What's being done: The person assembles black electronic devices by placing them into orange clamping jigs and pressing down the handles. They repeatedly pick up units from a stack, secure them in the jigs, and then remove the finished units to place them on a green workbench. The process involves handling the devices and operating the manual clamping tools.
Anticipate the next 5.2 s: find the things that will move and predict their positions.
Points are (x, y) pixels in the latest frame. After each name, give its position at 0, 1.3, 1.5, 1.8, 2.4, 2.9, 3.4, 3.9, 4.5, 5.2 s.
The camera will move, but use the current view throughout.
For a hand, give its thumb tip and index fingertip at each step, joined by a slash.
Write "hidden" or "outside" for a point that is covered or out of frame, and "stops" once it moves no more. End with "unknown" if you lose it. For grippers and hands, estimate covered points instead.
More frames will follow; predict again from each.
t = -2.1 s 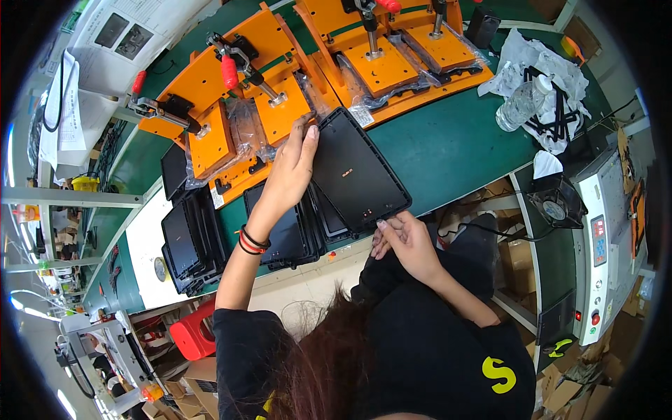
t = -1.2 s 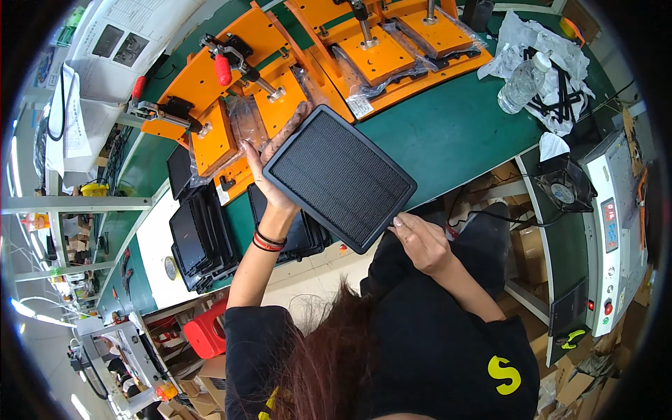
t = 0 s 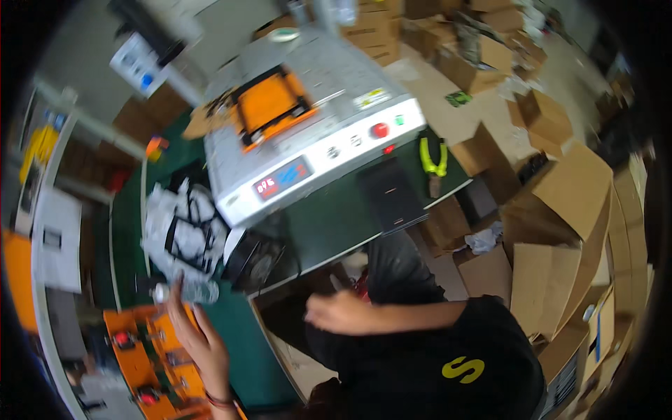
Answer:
black plastic frame: (272, 104) (214, 95) (195, 176) (201, 268) (194, 289) (198, 284) (203, 279) (236, 244) (343, 230) (311, 286)
black plastic frame: hidden (618, 231) (615, 128) (295, 87) (262, 112) (263, 112) (266, 104) (256, 91) stops
left hand: (194, 305)/(178, 283) (162, 141)/(180, 110) (158, 230)/(171, 193) (186, 330)/(184, 295) (180, 342)/(179, 314) unknown
right hand: (315, 322)/(323, 314) (608, 250)/(611, 246) (584, 179)/(589, 168) (296, 120)/(278, 110) (262, 141)/(259, 130) (267, 141)/(260, 131) (279, 121)/(268, 95) (398, 146)/(397, 123) (384, 171)/(311, 157) (386, 240)/(394, 205)

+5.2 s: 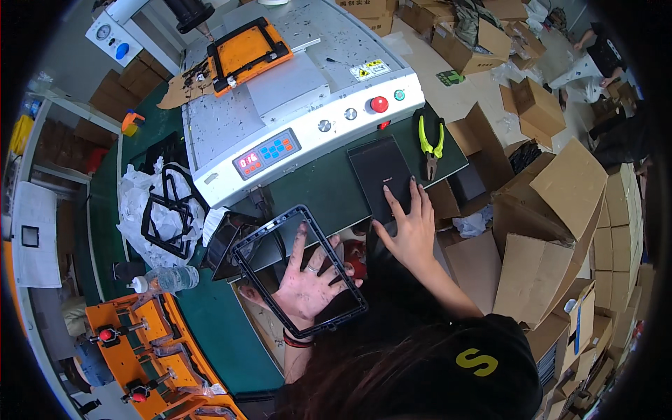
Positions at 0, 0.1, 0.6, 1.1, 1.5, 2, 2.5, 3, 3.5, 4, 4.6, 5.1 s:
black plastic frame: (299, 271) (298, 270) (297, 256) (308, 251) (312, 252) (313, 255) (320, 247) (230, 302) (201, 352) (219, 323) (198, 314) (226, 328)
flat black panel: (382, 178) (384, 182) (330, 240) (318, 246) (318, 249) (315, 253) (323, 248) (234, 301) (203, 353) (221, 322) (200, 312) (227, 327)
black framed solar panel unit: hidden hidden hidden hidden hidden hidden (165, 316) (165, 316) (165, 316) (165, 316) (165, 316) (159, 302)
left hand: (241, 281)/(304, 226) (239, 281)/(300, 224) (258, 287)/(299, 224) (260, 287)/(296, 205) (263, 286)/(301, 205) (256, 278)/(304, 205) (290, 249)/(282, 230) (212, 321)/(203, 305) (197, 369)/(191, 351) (118, 313)/(101, 302) (64, 311)/(61, 316) (170, 310)/(166, 309)
right hand: (379, 223)/(391, 187) (383, 228)/(395, 192) (366, 297)/(356, 250) (350, 306)/(339, 265) (349, 308)/(339, 270) (360, 276)/(360, 225) (355, 241)/(344, 218) (261, 295)/(235, 254) (246, 355)/(214, 362) (249, 326)/(232, 322) (229, 319)/(214, 316) (258, 333)/(243, 332)

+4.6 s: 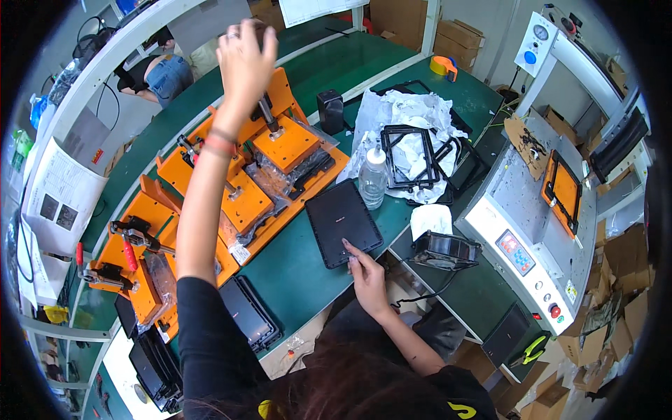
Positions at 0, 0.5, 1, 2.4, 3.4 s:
black plastic frame: (342, 223) (344, 260) (365, 268) (376, 255) (293, 167)
flat black panel: (342, 223) (343, 260) (364, 268) (374, 253) (294, 169)
clear plastic sheet: (302, 168) (296, 167) (303, 165) (293, 227) (261, 268)
black framed solar panel unit: (310, 171) (315, 161) (319, 167) (276, 298) (276, 298)
left hand: (277, 37)/(264, 33) (309, 175)/(308, 170) (316, 188)/(315, 185) (306, 317)/(287, 302) (214, 270)/(198, 264)
right hand: (353, 260)/(348, 242) (355, 295)/(348, 280) (372, 310)/(366, 295) (397, 301)/(386, 285) (310, 176)/(302, 173)

